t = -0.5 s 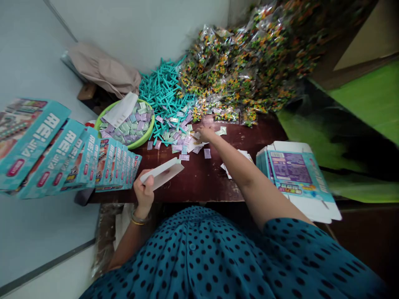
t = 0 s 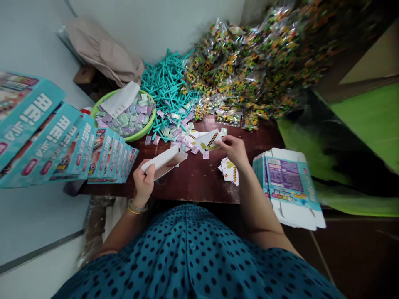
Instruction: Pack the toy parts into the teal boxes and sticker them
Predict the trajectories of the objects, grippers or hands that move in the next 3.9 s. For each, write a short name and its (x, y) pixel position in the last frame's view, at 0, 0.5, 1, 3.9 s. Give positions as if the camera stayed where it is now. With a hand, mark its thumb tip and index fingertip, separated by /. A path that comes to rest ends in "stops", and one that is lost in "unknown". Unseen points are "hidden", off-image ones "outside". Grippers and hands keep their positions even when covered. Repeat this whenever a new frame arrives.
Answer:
teal toy box: (165, 163) (173, 163) (173, 167) (165, 162)
left hand: (152, 164)/(155, 165) (158, 164)/(163, 160) (157, 159)/(163, 160) (201, 152)/(203, 152)
right hand: (216, 139)/(218, 143) (179, 168)/(179, 172) (183, 157)/(175, 158) (205, 150)/(210, 154)

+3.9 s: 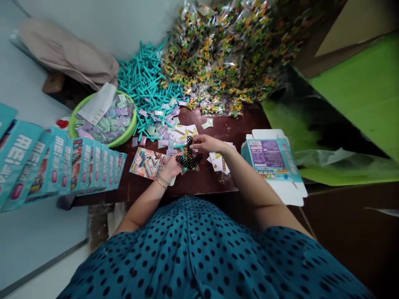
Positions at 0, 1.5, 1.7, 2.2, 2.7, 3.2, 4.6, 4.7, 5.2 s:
teal toy box: (150, 164) (147, 167) (157, 159) (173, 168) (164, 170) (160, 174) (172, 169) (165, 183) outside
bundle of bagged bricks, black plate and teal stick: (188, 156) (169, 163) hidden hidden hidden hidden hidden hidden hidden
left hand: (186, 148)/(189, 148) (163, 171)/(165, 160) (150, 165)/(156, 155) (152, 164)/(161, 152) (161, 166)/(159, 148) (159, 165)/(157, 146) (168, 178)/(162, 168) (158, 194)/(153, 179) outside
right hand: (188, 147)/(194, 150) (166, 161)/(166, 151) (164, 165)/(160, 156) (186, 154)/(184, 156) (176, 159)/(168, 152) (165, 169)/(155, 165) (182, 166)/(188, 146) (194, 169)/(207, 149) (196, 180)/(191, 172)

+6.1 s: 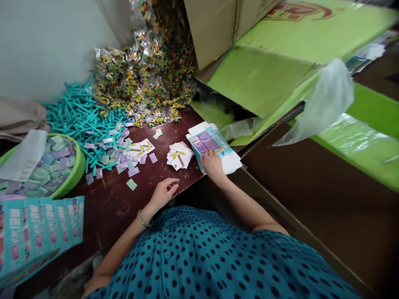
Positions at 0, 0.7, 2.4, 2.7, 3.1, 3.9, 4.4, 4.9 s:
teal toy box: (213, 148) (137, 173) (143, 210) (143, 210) (119, 200) (121, 197) (103, 203) (110, 197)
small purple packet: (153, 158) (153, 158) (153, 158) (153, 158) (153, 158) (169, 198) hidden hidden
right hand: (205, 156)/(207, 151) (138, 201)/(132, 201) (140, 191)/(135, 193) (152, 189)/(146, 181) (131, 198)/(125, 178) (176, 201)/(169, 202) (133, 158)/(129, 157) (142, 149)/(144, 145)

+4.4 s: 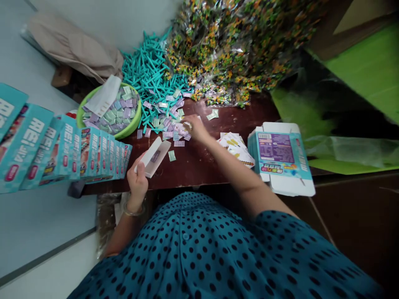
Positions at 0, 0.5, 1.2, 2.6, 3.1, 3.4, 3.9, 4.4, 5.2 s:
teal toy box: (153, 158) (159, 156) (156, 148) (169, 155) stops
white pickaxe picture card: (186, 125) (192, 119) hidden hidden hidden hidden hidden hidden hidden
clear bag of colorful bricks: hidden hidden hidden (182, 131) (177, 145) (174, 145) (163, 134) (148, 141) (149, 148)
black studded plate: hidden hidden hidden hidden hidden hidden (165, 137) (153, 141) (153, 149)
left hand: (143, 162)/(148, 154) (150, 160)/(155, 152) (148, 146)/(154, 142) (184, 130)/(187, 129) (178, 139)/(180, 141) (174, 138)/(177, 140) (166, 137)/(170, 137) (145, 142)/(153, 138) (147, 149)/(151, 145)
right hand: (182, 128)/(179, 125) (192, 122)/(195, 118) (162, 146)/(154, 144) unknown

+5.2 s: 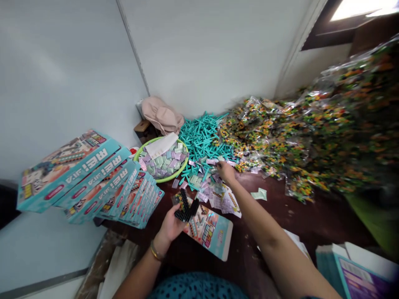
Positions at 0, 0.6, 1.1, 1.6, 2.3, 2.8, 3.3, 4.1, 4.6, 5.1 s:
teal toy box: (206, 228) (206, 228) (206, 228) (203, 219) (221, 238) (216, 235) (213, 239) (204, 232) (207, 232) (55, 155)
clear bag of colorful bricks: (183, 203) (199, 201) (214, 211) (229, 226) hidden hidden hidden hidden hidden hidden
black studded plate: (187, 208) (203, 209) (224, 226) (251, 241) (251, 243) hidden hidden hidden hidden hidden
teal plastic stick: hidden (195, 206) (213, 221) (243, 238) hidden hidden hidden hidden hidden hidden
left hand: (181, 204)/(186, 202) (201, 205)/(199, 206) (220, 223)/(217, 218) (213, 233)/(214, 221) (246, 260)/(246, 233) (197, 227)/(207, 218) (203, 231)/(203, 206) (196, 225)/(207, 219) (203, 241)/(198, 219) (35, 223)/outside
right hand: (219, 164)/(217, 164) (199, 217)/(200, 203) (225, 227)/(232, 212) (265, 250)/(264, 232) (244, 233)/(244, 209) (224, 229)/(227, 214) (220, 229)/(213, 224) (221, 236)/(208, 229) (221, 236)/(207, 228) (279, 260)/(271, 244)

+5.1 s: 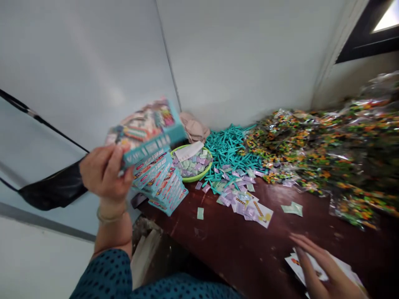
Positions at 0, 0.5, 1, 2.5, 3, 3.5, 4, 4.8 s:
teal toy box: (147, 135) (158, 140) stops
teal toy box: outside outside outside (237, 237) (230, 233) (223, 235) (242, 220) (235, 221)
left hand: (136, 163)/(122, 150) (160, 171)/(156, 157) outside (219, 217)/(219, 206) (215, 221)/(218, 212) (207, 229)/(211, 229) (190, 199)/(190, 191) (252, 261)/(253, 242)
right hand: (299, 254)/(292, 239) (294, 257)/(283, 246) outside (243, 226)/(239, 227) (226, 225)/(220, 220) (226, 244)/(222, 231) (206, 232)/(212, 210) (263, 210)/(262, 206)

